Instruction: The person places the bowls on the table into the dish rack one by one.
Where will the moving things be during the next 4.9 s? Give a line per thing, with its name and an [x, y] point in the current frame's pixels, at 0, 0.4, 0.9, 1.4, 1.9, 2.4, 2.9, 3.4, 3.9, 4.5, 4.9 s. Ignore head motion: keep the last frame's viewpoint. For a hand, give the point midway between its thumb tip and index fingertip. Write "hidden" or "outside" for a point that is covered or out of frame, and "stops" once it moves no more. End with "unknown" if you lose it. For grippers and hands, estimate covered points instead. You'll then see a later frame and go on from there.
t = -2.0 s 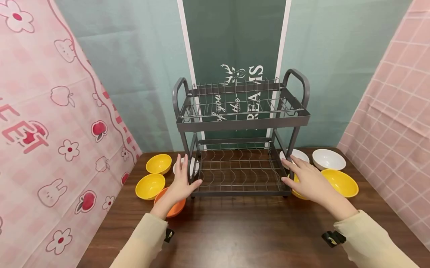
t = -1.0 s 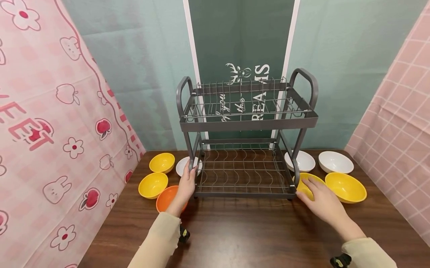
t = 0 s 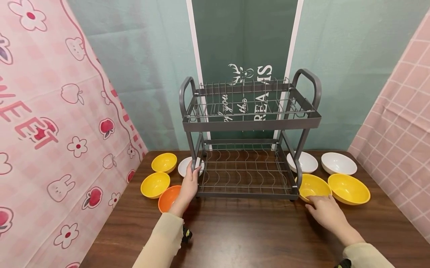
yellow bowl: [314, 188] [313, 188] [316, 191] [322, 195] [325, 193] [323, 190] [292, 180] [271, 182] [254, 186] [246, 186] [242, 185]
left hand: [199, 165] [199, 165] [199, 165] [200, 165] [199, 166] [199, 171] [207, 179] [237, 182] [238, 185] [233, 186] [229, 185]
right hand: [314, 207] [317, 207] [320, 210] [325, 215] [327, 213] [326, 211] [304, 205] [278, 203] [262, 206] [253, 201] [255, 190]

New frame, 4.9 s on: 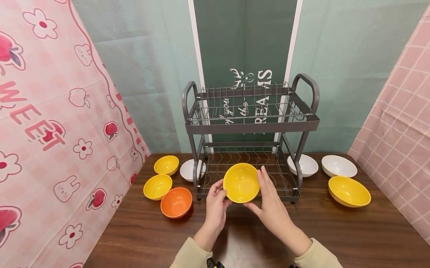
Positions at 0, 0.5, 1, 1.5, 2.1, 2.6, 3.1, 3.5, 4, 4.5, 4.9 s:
yellow bowl: [242, 183] [242, 182] [239, 179] [242, 173] [236, 162] [230, 157] [228, 155] [228, 154] [225, 151] stops
left hand: [230, 186] [231, 185] [230, 183] [231, 179] [230, 195] stops
right hand: [256, 191] [254, 189] [249, 184] [251, 178] [243, 165] [235, 159] [233, 157] [232, 156] [229, 150] stops

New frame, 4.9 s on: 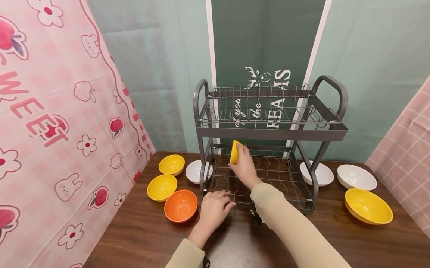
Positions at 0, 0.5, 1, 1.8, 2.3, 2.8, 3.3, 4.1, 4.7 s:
right hand: [238, 155] [237, 154] [236, 154] [236, 154] [238, 154] [244, 156] [248, 160] [267, 165] [288, 174]

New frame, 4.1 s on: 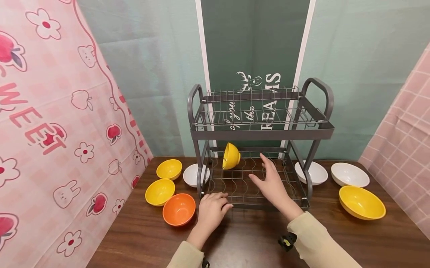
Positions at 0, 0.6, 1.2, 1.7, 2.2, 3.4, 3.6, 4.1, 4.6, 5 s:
yellow bowl: [362, 203] [362, 203] [362, 203] [362, 203] [362, 203] [363, 202] [363, 202] [362, 202] [357, 193] [351, 185]
right hand: [260, 165] [281, 172] [329, 177] [355, 191] [357, 201] [359, 212] [359, 213] [360, 213] [356, 207] [349, 202]

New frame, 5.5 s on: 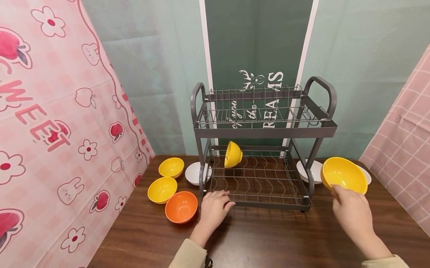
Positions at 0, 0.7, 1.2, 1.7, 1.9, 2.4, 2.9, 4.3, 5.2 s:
yellow bowl: [344, 176] [333, 175] [325, 176] [316, 177] [313, 177] [294, 180] [266, 188] [252, 190] [253, 187]
left hand: [237, 205] [237, 205] [237, 205] [237, 205] [237, 204] [243, 197] [244, 189] [240, 190] [244, 192]
right hand: [342, 194] [330, 192] [322, 194] [314, 197] [310, 197] [292, 198] [266, 209] [259, 205] [264, 195]

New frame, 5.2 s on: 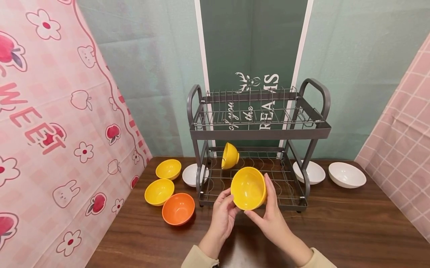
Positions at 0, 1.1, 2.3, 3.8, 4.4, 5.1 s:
yellow bowl: [249, 188] [255, 175] [243, 163] [240, 154] stops
left hand: [240, 193] [242, 197] [240, 206] stops
right hand: [260, 196] [262, 180] [248, 163] [243, 155] stops

